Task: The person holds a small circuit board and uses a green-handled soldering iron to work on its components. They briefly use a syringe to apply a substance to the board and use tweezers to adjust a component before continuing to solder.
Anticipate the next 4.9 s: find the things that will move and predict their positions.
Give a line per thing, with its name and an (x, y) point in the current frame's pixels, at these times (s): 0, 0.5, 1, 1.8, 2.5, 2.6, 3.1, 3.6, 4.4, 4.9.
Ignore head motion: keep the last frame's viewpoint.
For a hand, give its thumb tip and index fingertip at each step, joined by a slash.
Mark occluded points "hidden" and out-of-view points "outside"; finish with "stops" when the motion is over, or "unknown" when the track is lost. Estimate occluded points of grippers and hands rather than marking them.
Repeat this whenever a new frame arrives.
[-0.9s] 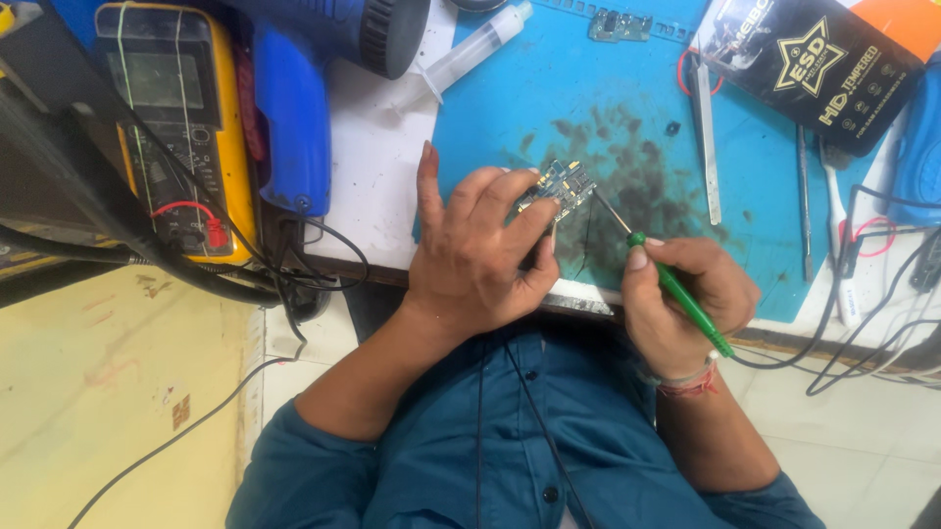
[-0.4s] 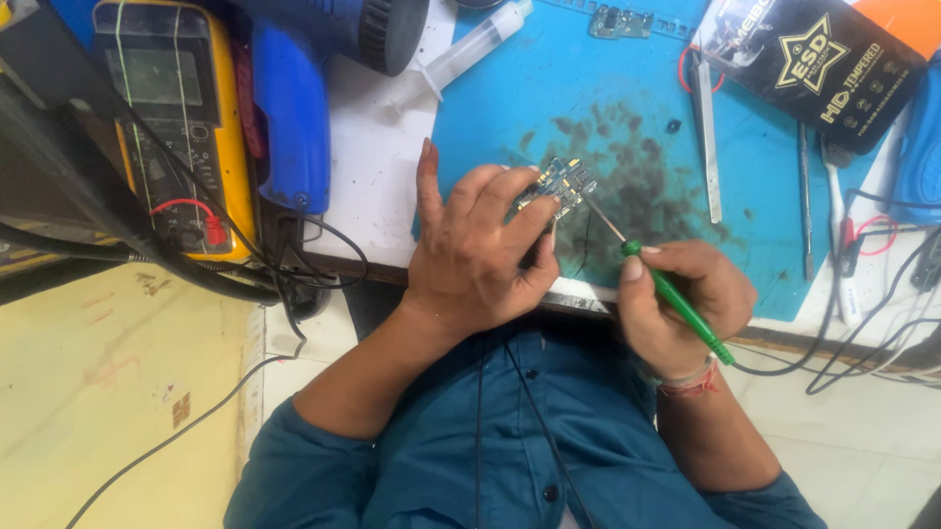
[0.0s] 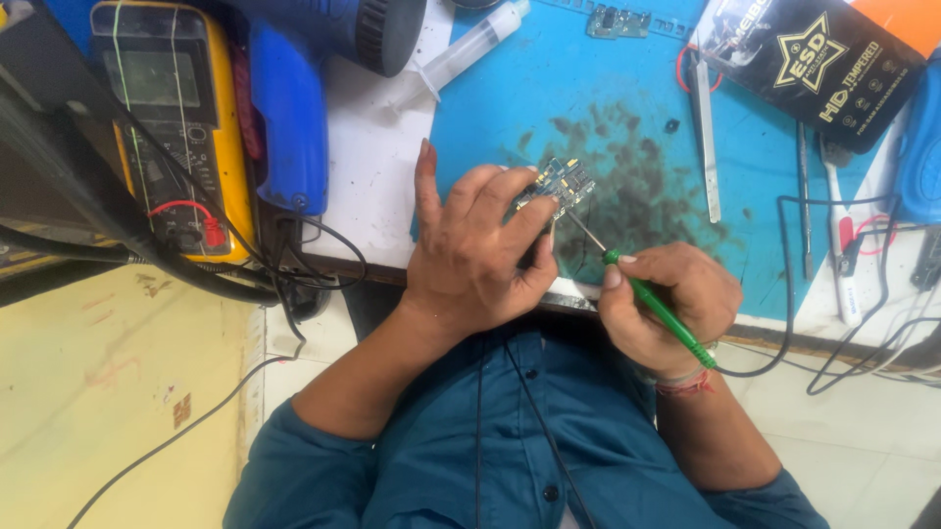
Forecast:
green-handled soldering iron: (643, 291) (639, 292) (663, 274) (642, 295) (638, 294) (643, 292) (639, 293) (642, 294) stops
right hand: (615, 262)/(634, 263) (611, 267)/(627, 266) (630, 251)/(652, 246) (611, 265)/(626, 260) (609, 264)/(624, 262) (609, 264)/(626, 262) (609, 267)/(622, 263) (610, 264)/(626, 262) (612, 261)/(630, 261) (617, 259)/(634, 259)

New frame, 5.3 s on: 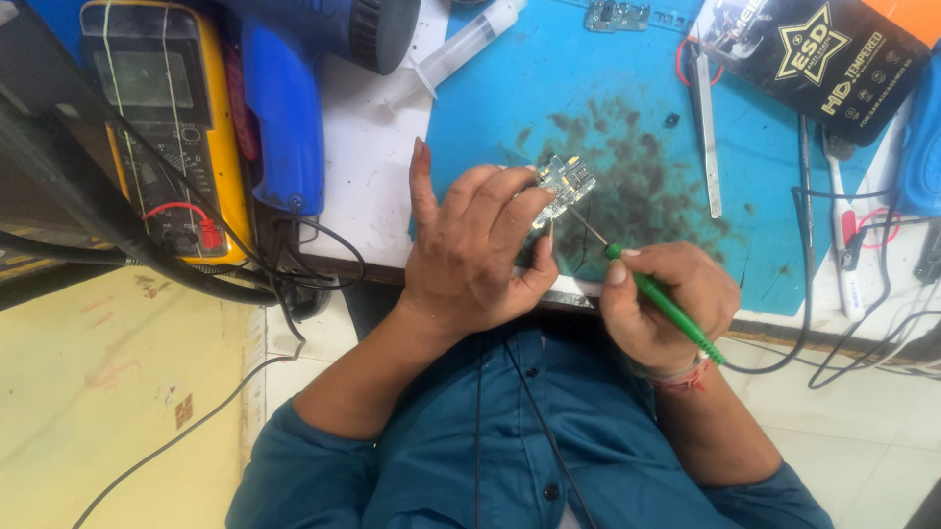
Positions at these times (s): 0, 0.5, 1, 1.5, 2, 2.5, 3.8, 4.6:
green-handled soldering iron: (647, 287) (646, 288) (663, 276) (666, 274) (664, 272) (664, 271) (688, 262) (665, 292)
left hand: (547, 238)/(546, 192) (546, 238)/(545, 191) (546, 238)/(544, 191) (546, 237)/(544, 190) (546, 237)/(544, 190) (545, 238)/(543, 191) (557, 288)/(555, 255) outside
right hand: (614, 259)/(632, 257) (611, 261)/(630, 259) (638, 242)/(655, 244) (640, 240)/(656, 242) (639, 240)/(656, 244) (640, 239)/(655, 243) (672, 249)/(689, 235) (647, 267)/(659, 249)

